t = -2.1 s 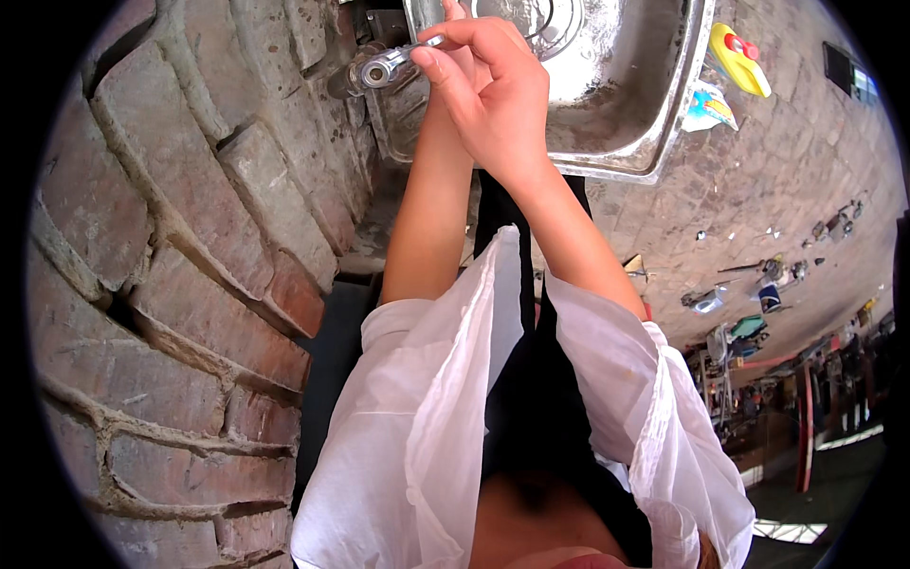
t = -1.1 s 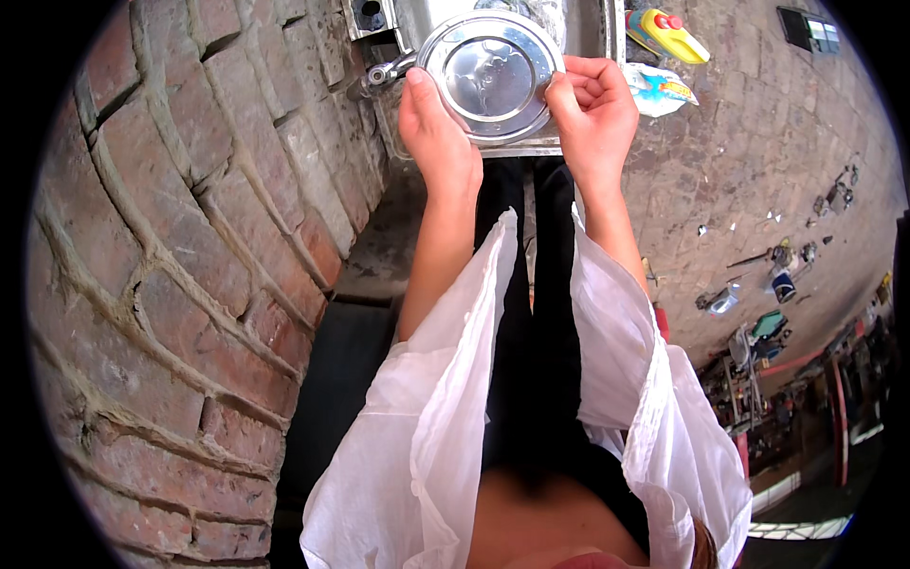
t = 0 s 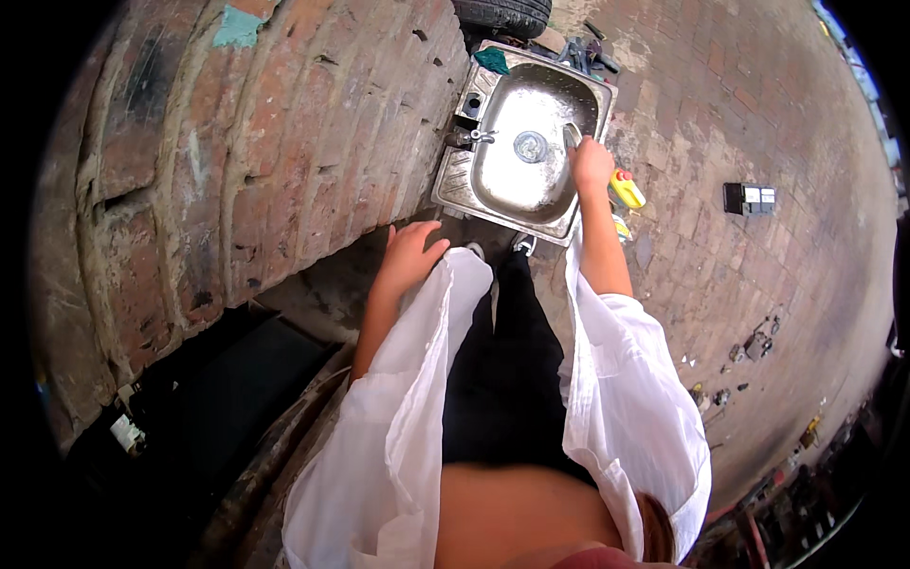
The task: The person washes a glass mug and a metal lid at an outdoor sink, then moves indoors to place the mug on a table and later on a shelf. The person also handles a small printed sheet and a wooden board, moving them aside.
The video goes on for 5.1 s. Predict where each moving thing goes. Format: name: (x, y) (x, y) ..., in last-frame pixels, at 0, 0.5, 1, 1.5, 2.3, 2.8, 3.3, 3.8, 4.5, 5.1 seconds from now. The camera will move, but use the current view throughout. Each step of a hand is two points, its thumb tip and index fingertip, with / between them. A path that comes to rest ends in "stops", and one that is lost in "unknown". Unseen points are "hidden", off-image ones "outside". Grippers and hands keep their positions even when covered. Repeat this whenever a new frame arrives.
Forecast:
round cream and metal kettle lid: (573, 141) (423, 276) (246, 417) (199, 402) (160, 273) (112, 304) (104, 327) (122, 345) (145, 363) (149, 375)
left hand: (444, 243)/(437, 227) (336, 342)/(330, 326) (250, 429)/(244, 406) (211, 414)/(196, 404) (192, 380)/(193, 376) (137, 330)/(140, 326) (109, 330)/(113, 329) (129, 348)/(130, 348) (168, 385)/(172, 385) (197, 393)/(202, 392)
right hand: (582, 135)/(588, 141) (440, 293)/(431, 273) (270, 428)/(241, 419) (203, 399)/(194, 392) (159, 277)/(156, 270) (111, 299)/(112, 306) (101, 324)/(103, 331) (118, 344)/(119, 351) (145, 360)/(146, 359) (147, 376)/(150, 375)

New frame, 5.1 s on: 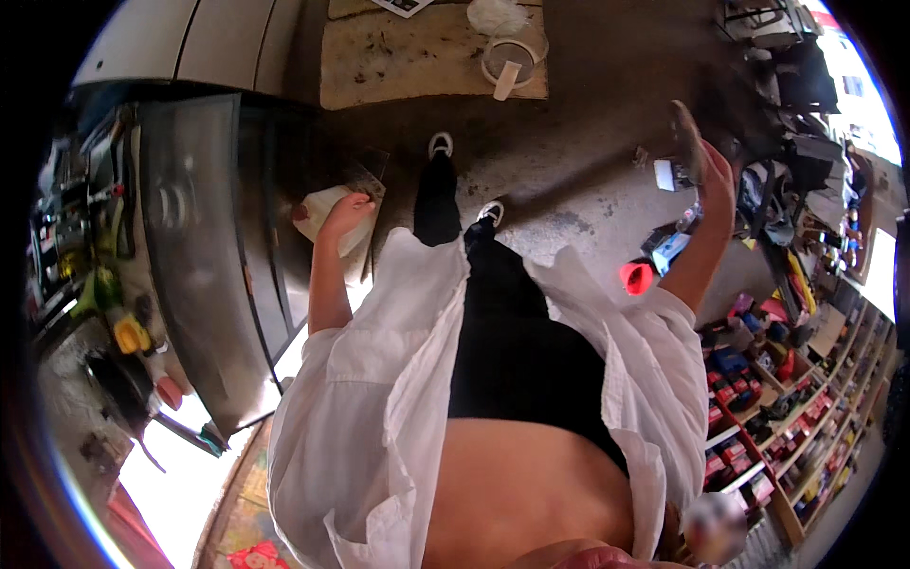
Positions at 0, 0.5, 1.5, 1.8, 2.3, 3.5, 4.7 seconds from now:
round cream and metal kettle lid: (688, 142) (637, 104) (527, 49) (519, 35) (614, 37) (711, 387) (750, 371)
glass kettle with cream handle: (510, 61) (510, 61) (523, 83) (503, 74) (551, 47) (686, 251) (734, 258)
left hand: (372, 202)/(371, 197) (418, 81)/(412, 79) (534, 80)/(525, 90) (522, 74)/(514, 82) (573, 46)/(563, 45) (717, 271)/(720, 262) (753, 264)/(755, 257)
right hand: (696, 148)/(686, 137) (639, 101)/(634, 109) (542, 55)/(526, 47) (530, 43)/(516, 38) (610, 41)/(609, 34) (707, 386)/(713, 392) (742, 374)/(753, 379)

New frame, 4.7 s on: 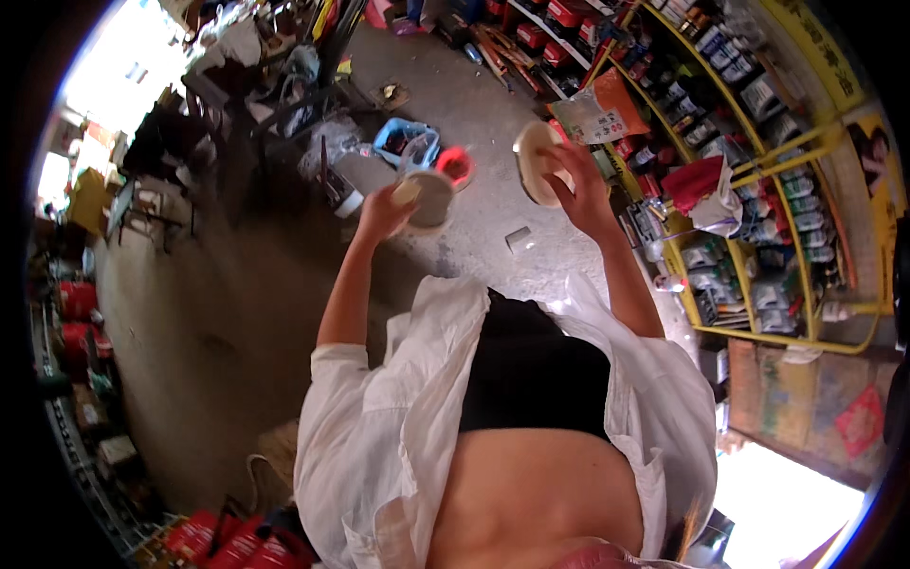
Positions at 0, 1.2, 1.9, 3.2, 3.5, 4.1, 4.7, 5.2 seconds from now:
round cream and metal kettle lid: (542, 164) (555, 25) outside outside outside outside hidden outside
glass kettle with cream handle: (425, 199) (524, 52) outside outside outside outside outside outside
left hand: (416, 207)/(405, 199) (523, 50)/(511, 45) outside outside outside outside unknown
right hand: (553, 174)/(549, 151) (560, 34)/(554, 25) outside outside outside outside outside outside

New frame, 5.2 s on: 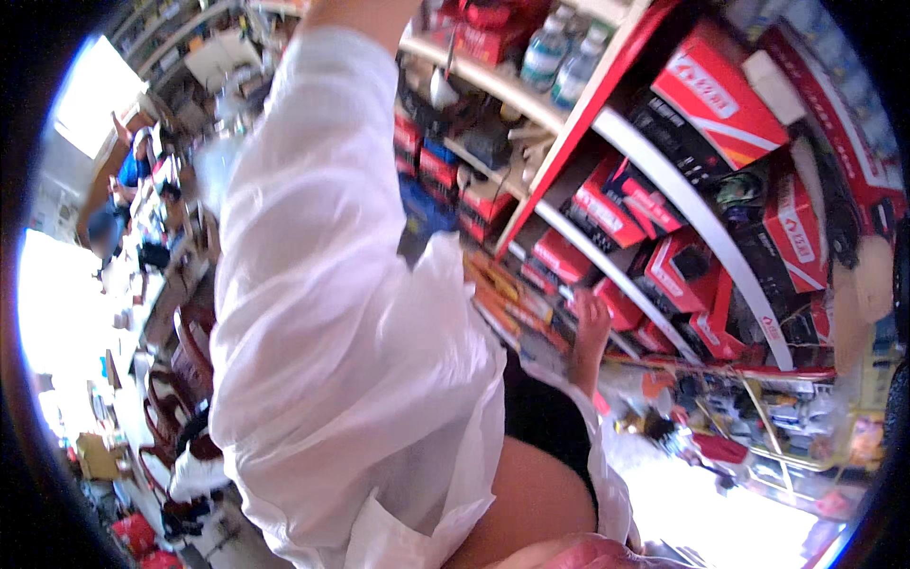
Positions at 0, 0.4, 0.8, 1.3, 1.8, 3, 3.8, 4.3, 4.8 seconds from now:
round cream and metal kettle lid: outside (307, 66) (288, 129) (275, 247) (318, 266) (279, 191) (179, 31) hidden hidden
glass kettle with cream handle: (377, 23) (329, 108) (307, 163) (306, 260) (347, 278) (321, 207) (258, 47) outside outside
cream kettle base with black cord: hidden (484, 194) (484, 194) (501, 191) (499, 185) (386, 237) (392, 60) outside outside
right hand: (577, 293)/(577, 291) (507, 266)/(504, 265) (455, 234)/(455, 235) (509, 200)/(498, 210) (495, 186)/(482, 190) (389, 256)/(392, 254) (368, 133)/(371, 123) outside outside

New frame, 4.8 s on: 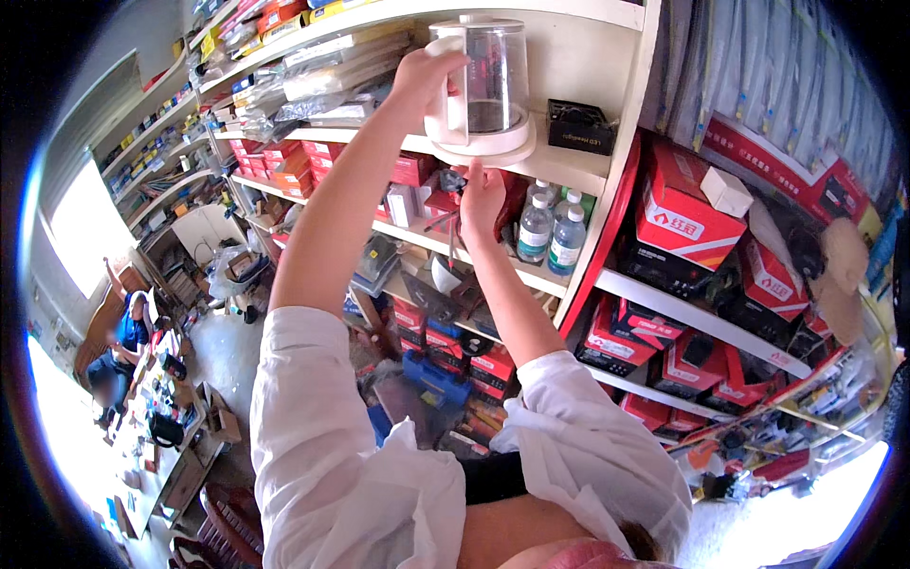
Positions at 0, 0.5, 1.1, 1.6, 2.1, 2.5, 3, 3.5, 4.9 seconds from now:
round cream and metal kettle lid: (476, 26) (487, 29) (541, 33) (579, 39) (596, 50) (588, 41) (599, 38) stops
glass kettle with cream handle: (481, 85) (483, 87) (492, 95) (571, 113) (587, 106) (572, 98) (574, 106) stops
cream kettle base with black cord: (486, 151) (483, 149) (483, 158) (558, 176) (576, 164) (558, 155) (549, 157) (549, 157) (599, 156)
small open black box: (580, 127) (580, 127) (579, 148) (562, 251) (489, 227) (453, 180) (484, 119) (471, 105) (471, 105)
left hand: (462, 57)/(456, 72) (465, 53)/(455, 75) (466, 52)/(449, 63) (562, 61)/(543, 74) (575, 93)/(529, 78) (528, 102)/(520, 85) (428, 68)/(424, 69) (449, 281)/(454, 280) (405, 442)/(404, 439)
right hand: (478, 161)/(471, 167) (548, 154)/(556, 155) (569, 144)/(581, 131) (585, 297)/(593, 268) (488, 241)/(482, 217) (441, 190)/(431, 169) (436, 126)/(441, 114) (496, 182)/(505, 166) (642, 184)/(656, 185)

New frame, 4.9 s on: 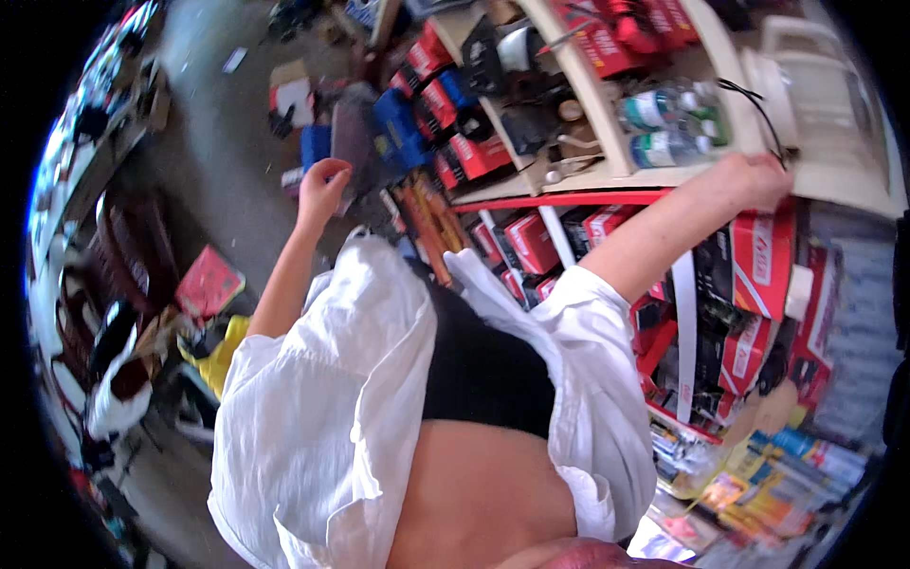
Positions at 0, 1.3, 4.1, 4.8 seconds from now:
cream kettle base with black cord: (756, 102) (756, 0) hidden hidden
left hand: (345, 172)/(345, 167) (456, 173)/(456, 159) outside (442, 563)/(442, 561)
right hand: (790, 175)/(792, 187) (509, 311)/(517, 304) outside (419, 566)/(417, 568)

